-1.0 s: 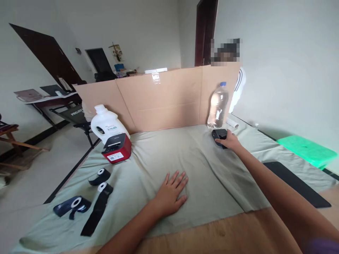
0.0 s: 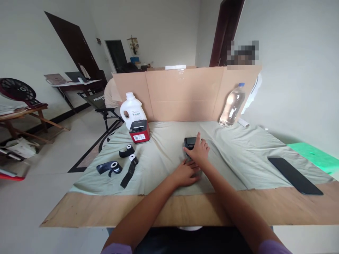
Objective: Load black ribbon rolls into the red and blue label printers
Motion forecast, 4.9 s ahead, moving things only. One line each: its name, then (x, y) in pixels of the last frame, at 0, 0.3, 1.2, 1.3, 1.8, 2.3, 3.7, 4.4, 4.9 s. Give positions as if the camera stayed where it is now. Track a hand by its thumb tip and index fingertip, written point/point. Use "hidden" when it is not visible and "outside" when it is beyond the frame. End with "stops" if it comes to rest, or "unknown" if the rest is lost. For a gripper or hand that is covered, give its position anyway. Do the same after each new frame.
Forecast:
blue label printer: (190, 145) (192, 148) (193, 148) (194, 148) (194, 147) (193, 147) (193, 139) (192, 145) (192, 144)
black ribbon roll: hidden hidden hidden hidden hidden hidden (169, 137) (143, 149) (145, 150)
left hand: (200, 178)/(203, 171) (189, 163)/(190, 164) (182, 151)/(184, 142) (182, 152)/(184, 143) (183, 153)/(184, 143) (188, 149)/(187, 143) (187, 150)/(187, 145) (186, 150)/(186, 144) (185, 153)/(186, 145)
right hand: (187, 146)/(200, 133) (198, 142)/(204, 135) (200, 142)/(201, 138) (201, 142)/(201, 139) (203, 141)/(201, 139) (202, 140)/(198, 135) (168, 137)/(166, 132) (141, 154)/(133, 151) (136, 159)/(129, 157)

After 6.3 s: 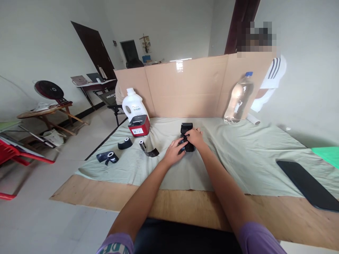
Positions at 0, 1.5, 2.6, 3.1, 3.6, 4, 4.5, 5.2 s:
blue label printer: (188, 139) (188, 143) (237, 134) stops
red label printer: (139, 126) (139, 126) (139, 126) (139, 126) (140, 125) (159, 116) (188, 136) (187, 141)
left hand: (184, 151)/(188, 142) (187, 154)/(181, 137) (235, 143)/(233, 130) (136, 111)/(133, 107) (130, 124)/(133, 126) (150, 114)/(151, 110) (181, 144)/(175, 133) (180, 147)/(178, 138)
right hand: (188, 136)/(185, 134) (187, 138)/(189, 133) (249, 125)/(242, 127) (197, 126)/(196, 123) (137, 132)/(142, 120) (154, 124)/(164, 112) (187, 149)/(200, 128) (187, 154)/(197, 134)

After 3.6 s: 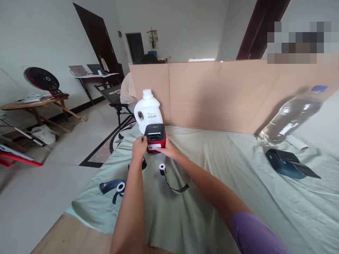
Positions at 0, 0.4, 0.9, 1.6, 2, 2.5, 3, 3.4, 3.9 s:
red label printer: (155, 138) (187, 134) (235, 170) (232, 177) (233, 178) (230, 178) (231, 178) (232, 180) (231, 177)
left hand: (145, 138)/(147, 139) (181, 133)/(179, 126) (231, 187)/(217, 165) (231, 192)/(220, 173) (230, 193)/(221, 179) (232, 193)/(219, 180) (229, 193)/(222, 180) stops
right hand: (154, 150)/(160, 132) (184, 147)/(193, 128) (241, 197)/(260, 165) (236, 200)/(251, 170) (240, 200)/(250, 170) (243, 198)/(247, 169) (242, 196)/(248, 168) (256, 188)/(250, 162) (242, 159)/(234, 151)

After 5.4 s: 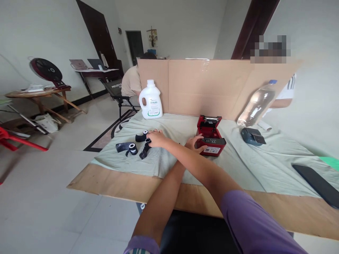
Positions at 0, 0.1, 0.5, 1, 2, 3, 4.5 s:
black ribbon roll: hidden hidden (162, 139) (178, 130) (208, 135) hidden hidden
left hand: (206, 147)/(204, 137) (205, 146)/(204, 137) (207, 147)/(205, 138) (204, 147)/(203, 140) (203, 147)/(210, 141) (206, 146)/(207, 134) (205, 148)/(205, 136)
right hand: (150, 144)/(147, 141) (151, 145)/(148, 141) (163, 141)/(160, 138) (178, 129)/(179, 127) (210, 134)/(207, 133) (223, 136)/(221, 128) (221, 136)/(216, 133)

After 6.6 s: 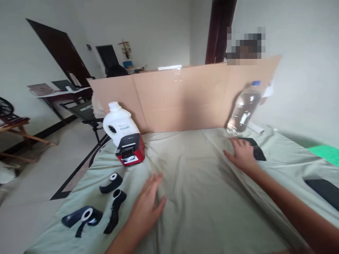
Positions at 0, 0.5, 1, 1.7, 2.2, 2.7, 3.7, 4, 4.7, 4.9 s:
blue label printer: (254, 148) (244, 148) (202, 167) (201, 170) (201, 171) (200, 170) (199, 167) stops
black ribbon roll: hidden hidden hidden hidden hidden hidden (198, 164) (196, 161) (182, 156) (147, 181)
left hand: (160, 192)/(161, 173) (211, 218)/(211, 196) (212, 222)/(211, 198) (189, 166)/(187, 166) (189, 167)/(187, 168) (190, 167)/(189, 165) (192, 153)/(188, 157) (192, 154)/(189, 156) (182, 160)/(178, 159) (155, 181)/(149, 183)
right hand: (222, 151)/(226, 139) (237, 152)/(250, 142) (197, 173)/(211, 156) (209, 165)/(208, 157) (212, 162)/(209, 156) (211, 162)/(209, 156) (212, 163)/(209, 156) (212, 163)/(208, 156) (215, 162)/(209, 156) (214, 162)/(208, 156)

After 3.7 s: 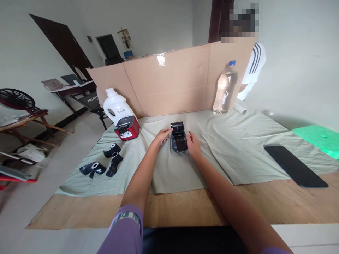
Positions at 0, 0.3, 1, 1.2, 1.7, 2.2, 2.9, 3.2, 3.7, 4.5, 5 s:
black ribbon roll: (179, 138) (178, 135) (162, 129) (134, 145) (127, 148) (137, 153) (131, 155) stops
black ribbon roll: (116, 157) (116, 157) (116, 157) (116, 157) (116, 157) (116, 157) (114, 157) (112, 152) (179, 129) (178, 135) hidden
left hand: (174, 128)/(172, 133) (174, 130)/(172, 132) (162, 131)/(161, 132) (141, 146)/(137, 148) (131, 150)/(127, 150) (137, 155)/(133, 146) (116, 153)/(111, 148) (115, 150)/(113, 147) (177, 126)/(177, 125) (173, 139)/(178, 137) (177, 144)/(181, 141)
right hand: (187, 134)/(188, 131) (187, 135)/(188, 131) (190, 134)/(188, 131) (189, 134)/(188, 131) (189, 134)/(187, 132) (189, 134)/(187, 132) (189, 134)/(186, 132) (188, 134)/(186, 132) (180, 128)/(176, 126) (180, 133)/(180, 128) (180, 129)/(180, 126)

